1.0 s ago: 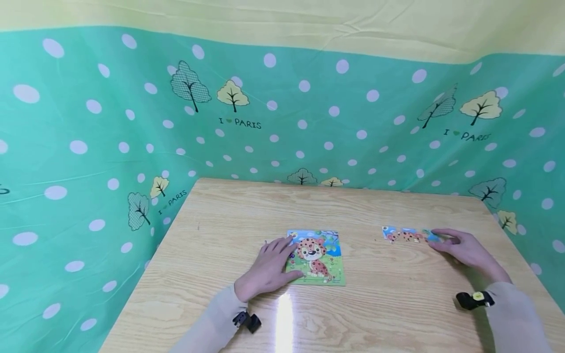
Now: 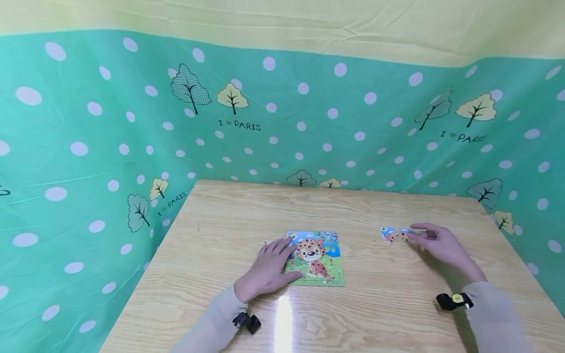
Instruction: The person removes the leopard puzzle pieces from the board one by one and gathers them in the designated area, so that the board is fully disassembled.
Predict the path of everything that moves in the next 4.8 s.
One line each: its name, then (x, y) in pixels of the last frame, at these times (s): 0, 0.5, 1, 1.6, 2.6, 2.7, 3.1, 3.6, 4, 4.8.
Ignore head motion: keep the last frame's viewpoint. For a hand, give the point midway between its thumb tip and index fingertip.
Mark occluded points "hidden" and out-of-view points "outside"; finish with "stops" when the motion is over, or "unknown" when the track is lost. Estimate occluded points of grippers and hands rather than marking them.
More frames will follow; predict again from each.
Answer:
puzzle edge piece with leopard cheek: (297, 254) (297, 254) (297, 254) (297, 254) (299, 252) (299, 252) (299, 252) (299, 252) (299, 252) (309, 250)
right hand: (409, 233) (382, 237) (354, 245) (310, 252) (299, 253) (299, 253) (300, 253) (302, 252) (303, 253) (314, 250)

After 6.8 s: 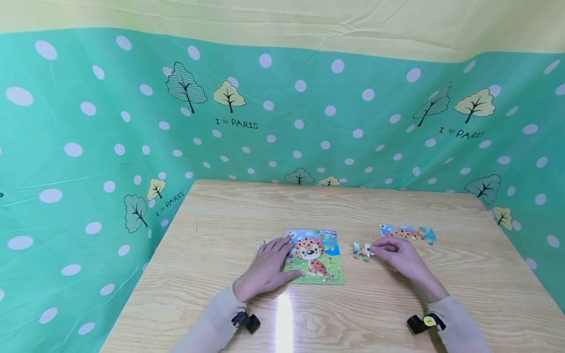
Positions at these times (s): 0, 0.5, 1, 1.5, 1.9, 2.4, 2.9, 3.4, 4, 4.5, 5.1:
puzzle edge piece with leopard cheek: (363, 251) (376, 250) (387, 251) (392, 249) stops
right hand: (370, 249) (384, 249) (396, 252) (401, 249) (403, 245) (397, 251) (397, 249) (384, 246) (352, 248) (333, 250) (313, 253)

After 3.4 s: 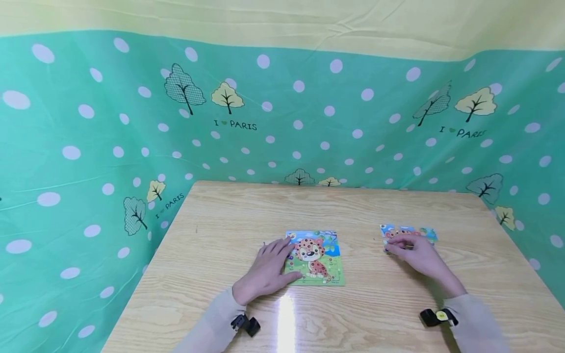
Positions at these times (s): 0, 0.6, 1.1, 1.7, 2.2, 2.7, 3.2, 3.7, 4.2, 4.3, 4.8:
right hand: (385, 247) (353, 249) (333, 251) (313, 255) (305, 257) (305, 252) (306, 253) (307, 254) (307, 253) (307, 253) (311, 249)

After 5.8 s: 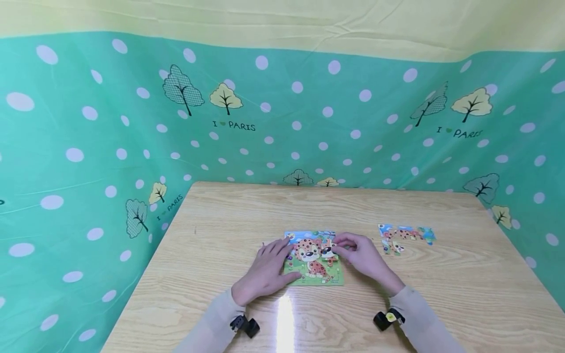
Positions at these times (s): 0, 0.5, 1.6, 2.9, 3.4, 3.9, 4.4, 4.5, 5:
puzzle piece with leopard nose: (327, 252) (340, 254) (376, 254) (410, 249) stops
right hand: (330, 249) (343, 249) (377, 247) (415, 244) (415, 247) stops

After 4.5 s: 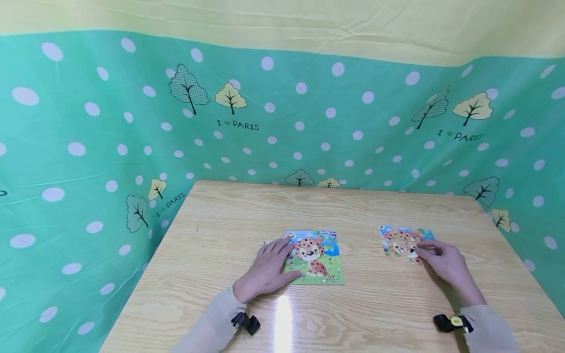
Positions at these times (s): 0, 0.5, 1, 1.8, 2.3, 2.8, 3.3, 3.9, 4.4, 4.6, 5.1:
right hand: (419, 248) (419, 249) (402, 243) (348, 248) (326, 258) (314, 257) (315, 258) (316, 257) (325, 261) stops

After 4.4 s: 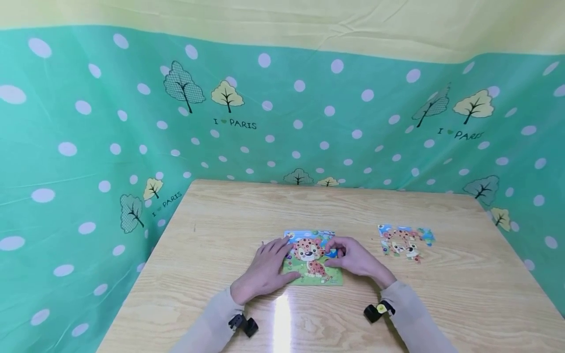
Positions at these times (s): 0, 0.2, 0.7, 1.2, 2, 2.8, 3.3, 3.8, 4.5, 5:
green and blue puzzle edge piece: (330, 254) (330, 253) (329, 251) (330, 252) (327, 251) (334, 244) (357, 242) (377, 242) (400, 242) (427, 245)
right hand: (323, 261) (324, 262) (325, 259) (325, 261) (326, 255) (340, 243) (359, 242) (385, 240) (408, 239) (431, 241)

